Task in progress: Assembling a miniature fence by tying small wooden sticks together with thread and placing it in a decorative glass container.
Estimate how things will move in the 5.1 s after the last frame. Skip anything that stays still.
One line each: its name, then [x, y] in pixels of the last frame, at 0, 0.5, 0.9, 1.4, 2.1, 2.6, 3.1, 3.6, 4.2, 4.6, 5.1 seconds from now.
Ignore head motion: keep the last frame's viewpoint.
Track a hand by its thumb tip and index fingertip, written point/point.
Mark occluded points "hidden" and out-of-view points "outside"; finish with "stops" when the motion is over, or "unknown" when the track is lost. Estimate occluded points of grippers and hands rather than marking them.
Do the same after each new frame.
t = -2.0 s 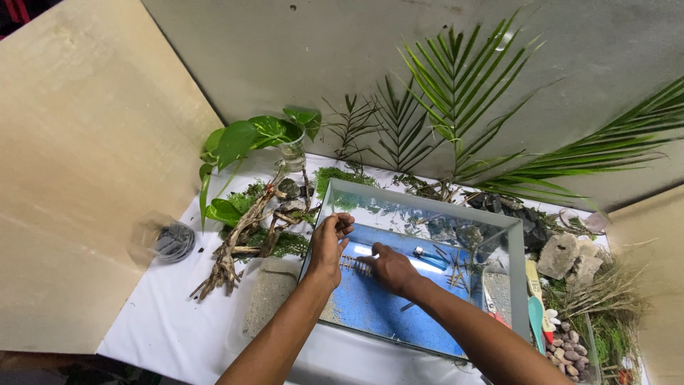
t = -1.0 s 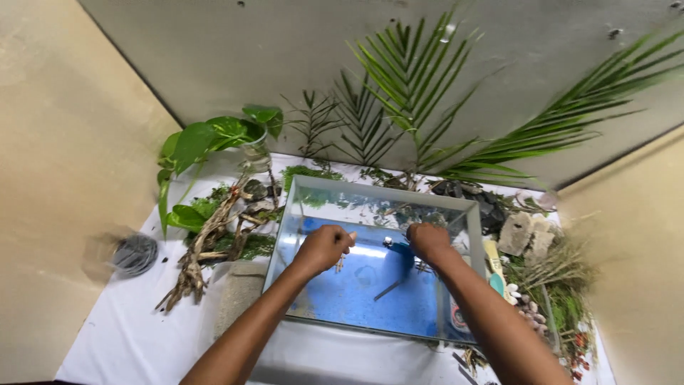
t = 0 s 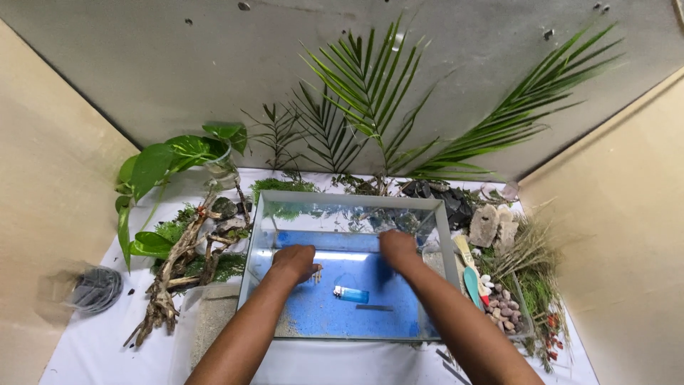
thin wooden stick: hidden hidden hidden hidden [340, 252] [342, 254] [339, 264] [339, 267] [336, 269] [333, 270] [330, 257]
left hand: [317, 268]/[311, 259] [318, 268]/[313, 256] [319, 269]/[313, 258] [336, 264]/[333, 272] [342, 244]/[341, 246] [346, 249]/[342, 246] [341, 253]/[337, 252] [342, 256]/[339, 255] [338, 260]/[337, 259] [334, 262]/[335, 261] [330, 251]/[332, 251]
right hand: [387, 247]/[389, 245] [402, 249]/[402, 252] [400, 248]/[400, 252] [373, 262]/[372, 266] [351, 271]/[353, 268] [350, 273]/[351, 270] [395, 239]/[395, 238] [397, 244]/[397, 247] [367, 270]/[365, 266] [369, 260]/[369, 258] [367, 254]/[363, 255]

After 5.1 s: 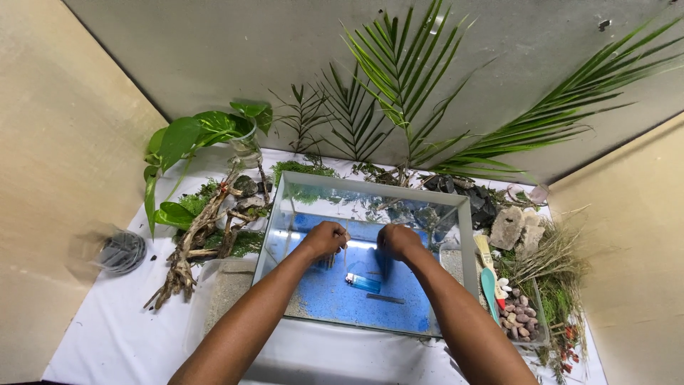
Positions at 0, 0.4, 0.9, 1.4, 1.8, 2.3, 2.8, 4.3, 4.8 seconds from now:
blue lighter: [363, 282] [363, 282] [356, 281] [373, 294] [368, 294] [374, 233] [373, 232] hidden [372, 275]
dark grey glue stick: [385, 298] [385, 298] [385, 298] [385, 305] [385, 309] [361, 242] [357, 240] [356, 285] [356, 285]
thin wooden stick: [345, 245] [343, 224] [341, 213] [347, 233] [349, 236] [348, 225] [351, 233] [348, 226] [348, 226]
left hand: [346, 239]/[348, 239] [343, 229]/[343, 224] [339, 222]/[341, 219] [349, 229]/[348, 224] [353, 232]/[350, 235] [348, 224]/[347, 224] [356, 230]/[355, 230] [350, 226]/[348, 224] [350, 224]/[348, 224]
right hand: [383, 246]/[379, 247] [387, 250]/[378, 252] [362, 286]/[360, 274] [382, 310]/[382, 293] [379, 305]/[381, 295] [362, 243]/[366, 246] [359, 238]/[366, 242] [383, 273]/[381, 270] [380, 277]/[379, 274]

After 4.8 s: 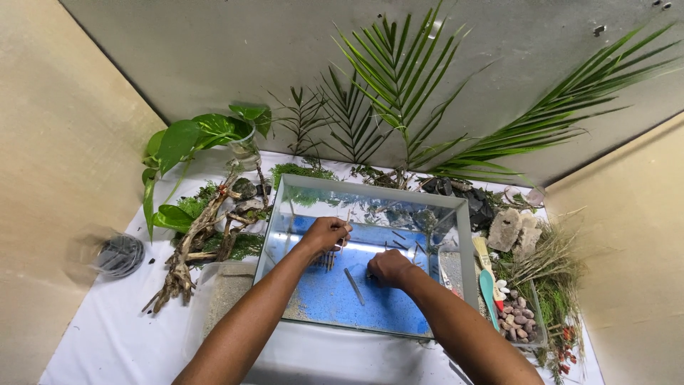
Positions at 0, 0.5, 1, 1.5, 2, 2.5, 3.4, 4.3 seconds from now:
blue lighter: [371, 276] [365, 244] [368, 233] [370, 228] [369, 229] [370, 229] [371, 226] [374, 223]
thin wooden stick: [347, 228] [339, 221] [342, 222] [343, 219] [342, 221] [343, 219] [340, 215] [346, 214]
short wooden stick: hidden [360, 242] [357, 236] [358, 232] [357, 233] [357, 231] [357, 223] [359, 223]
right hand: [379, 279]/[378, 275] [356, 257]/[358, 255] [357, 244]/[361, 244] [360, 239]/[363, 238] [359, 239]/[361, 238] [359, 234]/[363, 238] [358, 232]/[363, 237] [361, 225]/[369, 234]

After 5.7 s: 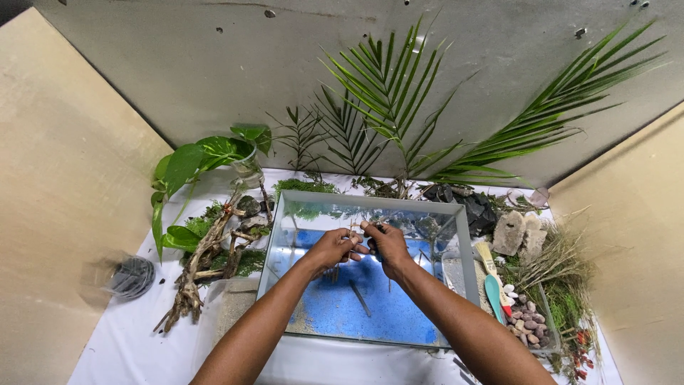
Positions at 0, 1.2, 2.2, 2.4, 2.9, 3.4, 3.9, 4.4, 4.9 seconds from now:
blue lighter: [375, 237] [380, 228] [367, 243] [371, 248] [367, 257] [368, 242] [372, 242] [362, 258] [363, 261]
thin wooden stick: [352, 230] [335, 217] [335, 216] [338, 222] [335, 229] [340, 231] [342, 233] [336, 227] [336, 227]
short wooden stick: [358, 226] hidden [350, 233] [352, 229] [349, 237] [349, 236] [351, 234] stops
left hand: [358, 237]/[360, 237] [346, 220]/[345, 223] [345, 220]/[344, 227] [346, 221]/[345, 229] [348, 236]/[346, 241] [351, 242]/[351, 241] [351, 248]/[351, 247] [344, 244]/[342, 246] [345, 243]/[344, 247]
right hand: [360, 223]/[364, 232] [363, 223]/[364, 225] [352, 239]/[355, 242] [356, 235]/[358, 238] [352, 249]/[356, 251] [350, 242]/[355, 239] [357, 232]/[361, 239] [361, 232]/[353, 257] [362, 236]/[360, 243]

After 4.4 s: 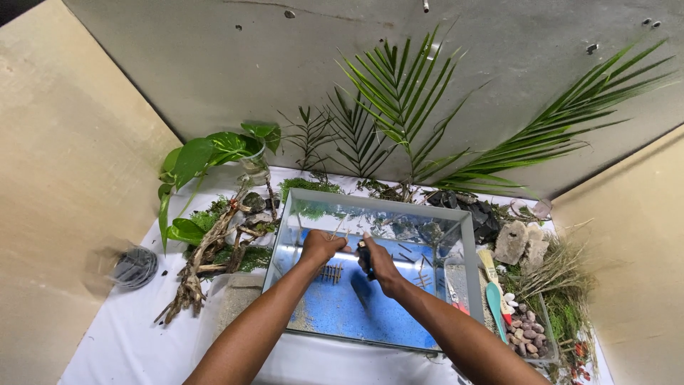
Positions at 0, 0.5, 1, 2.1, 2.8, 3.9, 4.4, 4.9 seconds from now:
blue lighter: [364, 258] [365, 261] [366, 257] [365, 251] [365, 251] [362, 253] [377, 260] [375, 273]
short wooden stick: [357, 235] [357, 235] [358, 236] [357, 234] [356, 234] [355, 235] [373, 233] [358, 234]
right hand: [364, 232]/[355, 257] [364, 236]/[362, 243] [366, 236]/[362, 259] [371, 237]/[362, 255] [370, 237]/[361, 256] [367, 242]/[361, 260] [377, 236]/[374, 248] [361, 244]/[358, 249]

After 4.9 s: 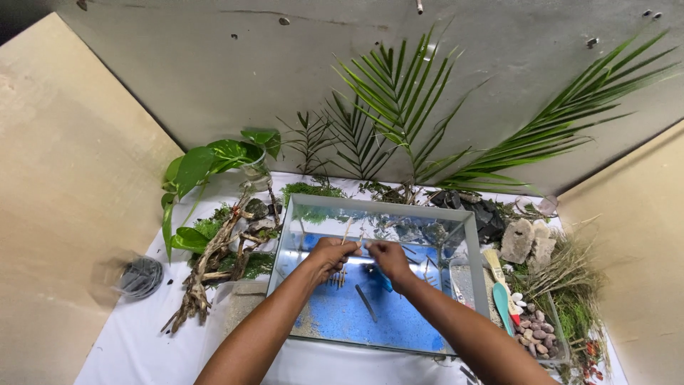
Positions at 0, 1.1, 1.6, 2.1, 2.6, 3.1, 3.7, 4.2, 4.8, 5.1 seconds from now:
thin wooden stick: [346, 232] [356, 227] [359, 228] stops
left hand: [357, 247]/[357, 251] [350, 237]/[360, 239] stops
right hand: [365, 248]/[363, 252] [371, 233]/[372, 232] [366, 235]/[366, 230] [368, 234]/[366, 231] stops

